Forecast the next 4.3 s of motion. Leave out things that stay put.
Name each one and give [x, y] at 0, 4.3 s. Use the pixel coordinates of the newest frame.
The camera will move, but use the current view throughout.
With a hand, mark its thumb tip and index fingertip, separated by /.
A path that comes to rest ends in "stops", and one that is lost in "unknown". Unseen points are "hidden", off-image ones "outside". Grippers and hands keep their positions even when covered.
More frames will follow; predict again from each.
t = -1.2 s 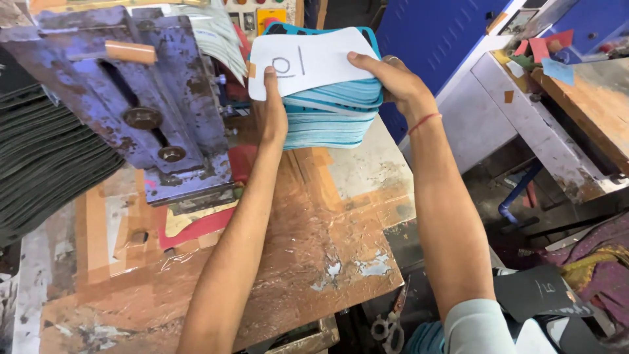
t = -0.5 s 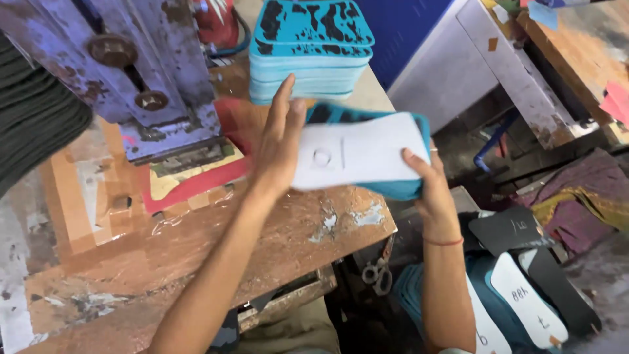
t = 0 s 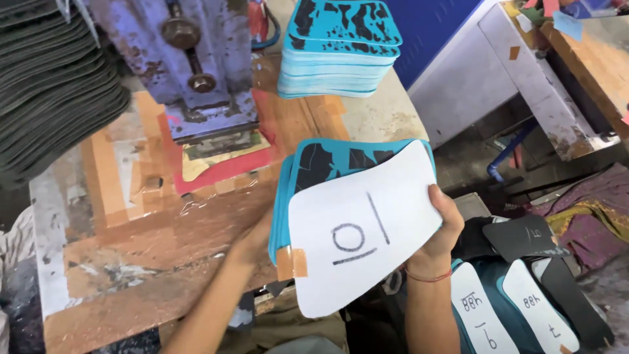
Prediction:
small stack of blue and black panels: [339, 182] [325, 141]
left hand: [279, 192]/[308, 194] [46, 309]/[39, 287]

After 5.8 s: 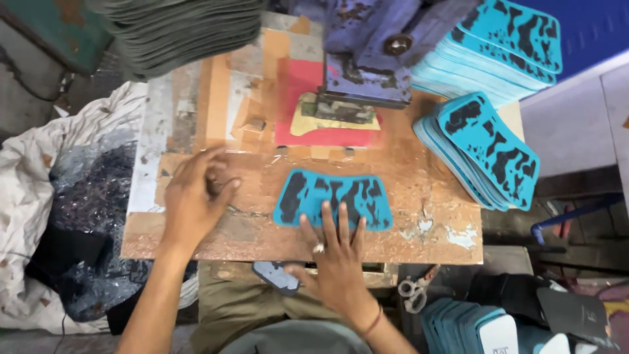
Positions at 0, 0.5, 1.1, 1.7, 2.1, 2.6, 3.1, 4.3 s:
blue panel with black pattern: [333, 200] [322, 116] [323, 123] [323, 123] [323, 123] [323, 123] [328, 123] [198, 166]
blue panel with black pattern: hidden hidden hidden [492, 130] [422, 189] [436, 190] [341, 204] [313, 122]
left hand: [238, 180]/[223, 147] [255, 132]/[267, 115] [225, 171]/[224, 150] [230, 184]/[227, 167] [236, 182]/[232, 166] [239, 168]/[228, 143] [288, 115]/[271, 121] [160, 180]/[164, 180]
right hand: [289, 260]/[306, 210] [277, 174]/[287, 130] [315, 227]/[321, 191] [471, 149]/[528, 114] [419, 210]/[412, 188] [414, 216]/[418, 196] [308, 232]/[319, 206] [287, 216]/[291, 176]

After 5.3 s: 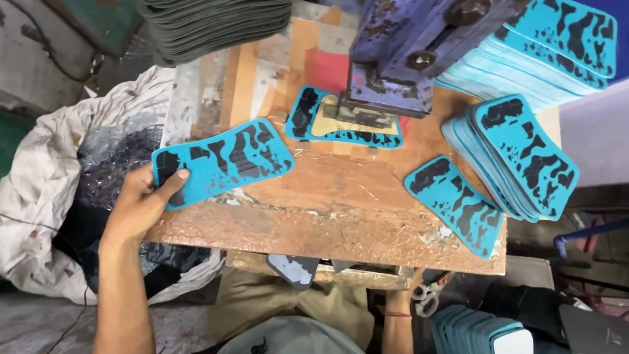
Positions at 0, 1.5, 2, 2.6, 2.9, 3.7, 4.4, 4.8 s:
blue panel with black pattern: [224, 162] [209, 105] [209, 105] [209, 105] [209, 105] [209, 105] hidden hidden
blue panel with black pattern: [344, 123] [354, 121] [226, 196] [236, 183] [233, 183] [216, 145] [205, 110] [205, 110]
blue panel with black pattern: [456, 205] [370, 194] [359, 174] [345, 120] stops
blue panel with black pattern: hidden hidden hidden hidden [512, 155] [540, 135] [376, 207] [359, 191]
left hand: [185, 174]/[189, 172] [314, 110]/[298, 114] [182, 200]/[185, 189] [205, 187]/[200, 197] [203, 186]/[205, 189] [185, 164]/[184, 158] [171, 136]/[137, 106] [291, 139]/[275, 102]
right hand: [422, 256]/[416, 241] [342, 221]/[342, 201] [308, 229]/[325, 182] [288, 167]/[301, 129] [306, 198]/[315, 160] [498, 170]/[557, 141] [370, 236]/[381, 210] [338, 221]/[350, 195]

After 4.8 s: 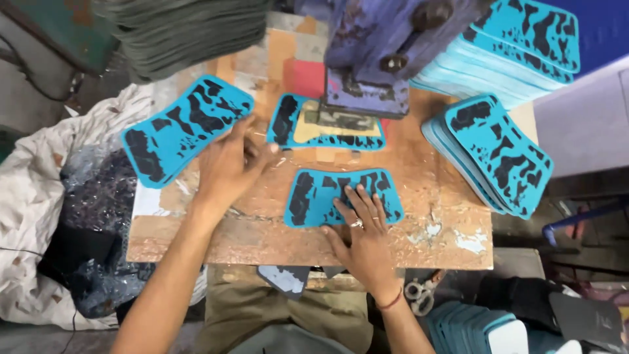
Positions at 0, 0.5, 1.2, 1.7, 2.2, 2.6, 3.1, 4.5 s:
blue panel with black pattern: [326, 128] [328, 154] [228, 206] [221, 206] [215, 200] [190, 124] [182, 129] [182, 129]
blue panel with black pattern: [344, 198] [344, 202] [325, 133] [320, 131] [320, 131] [320, 131] [320, 131] [226, 209]
blue panel with black pattern: hidden hidden hidden hidden [489, 153] [494, 140] [362, 201] [322, 133]
left hand: [274, 152]/[254, 116] [281, 154]/[269, 156] [192, 214]/[196, 209] [185, 216]/[187, 215] [178, 208]/[179, 206] [159, 135]/[156, 125] [243, 173]/[219, 133] [196, 214]/[196, 214]
right hand: [326, 229]/[336, 203] [295, 259]/[309, 214] [268, 181]/[281, 141] [306, 238]/[310, 203] [418, 189]/[455, 155] [475, 165]/[493, 144] [382, 223]/[378, 196] [276, 187]/[284, 149]

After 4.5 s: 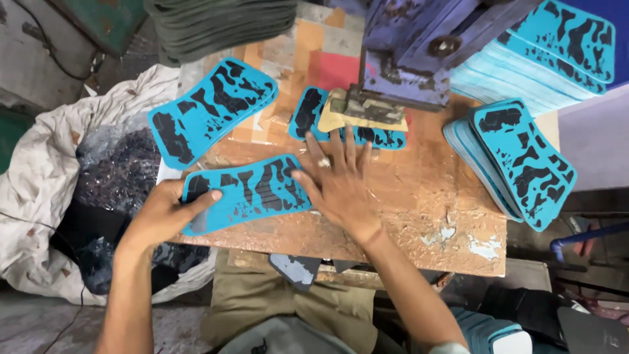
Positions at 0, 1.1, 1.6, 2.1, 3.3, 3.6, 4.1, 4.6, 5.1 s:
blue panel with black pattern: [248, 193] [212, 104] stops
blue panel with black pattern: [348, 124] [350, 123] [350, 123] [356, 121] [249, 202] [251, 200] stops
blue panel with black pattern: [521, 160] [522, 150] [372, 198] [368, 199] [349, 127] [351, 130] [350, 127] [348, 122] [347, 121]
left hand: [217, 196]/[217, 196] [184, 111]/[176, 99] [271, 183]/[261, 151] [317, 109]/[299, 111] [222, 195]/[216, 197] [221, 197]/[217, 195] [269, 160]/[264, 114] [281, 132]/[294, 109] [280, 137]/[295, 111]
right hand: [298, 174]/[309, 137] [491, 163]/[526, 140] [344, 230]/[361, 198] [345, 225]/[356, 198] [294, 170]/[307, 124] [295, 174]/[307, 129] [299, 170]/[315, 126] [298, 173]/[311, 129] [297, 173]/[310, 133]

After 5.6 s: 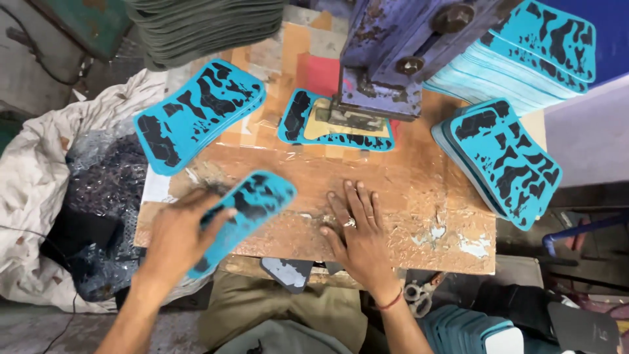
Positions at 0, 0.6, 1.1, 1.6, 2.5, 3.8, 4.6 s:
blue panel with black pattern: [239, 218] [208, 107] [218, 104] [202, 118] [202, 118] hidden hidden
blue panel with black pattern: [336, 126] [336, 126] [336, 126] [344, 124] [237, 216] [202, 121] [206, 116]
blue panel with black pattern: [505, 160] [509, 150] [375, 207] [355, 201] [337, 129] [344, 130] [344, 130]
blue panel with black pattern: hidden hidden [518, 156] [518, 156] [518, 156] [532, 154] [373, 200]
left hand: [231, 212]/[219, 199] [220, 147]/[187, 75] [226, 135]/[203, 73] [301, 118]/[286, 115] [209, 210]/[205, 215] [167, 129]/[170, 123] [289, 146]/[272, 108]
right hand: [325, 228]/[332, 193] [458, 181]/[513, 149] [359, 234]/[368, 206] [333, 224]/[344, 196] [280, 171]/[294, 130] [509, 170]/[554, 143] [351, 218]/[363, 201]

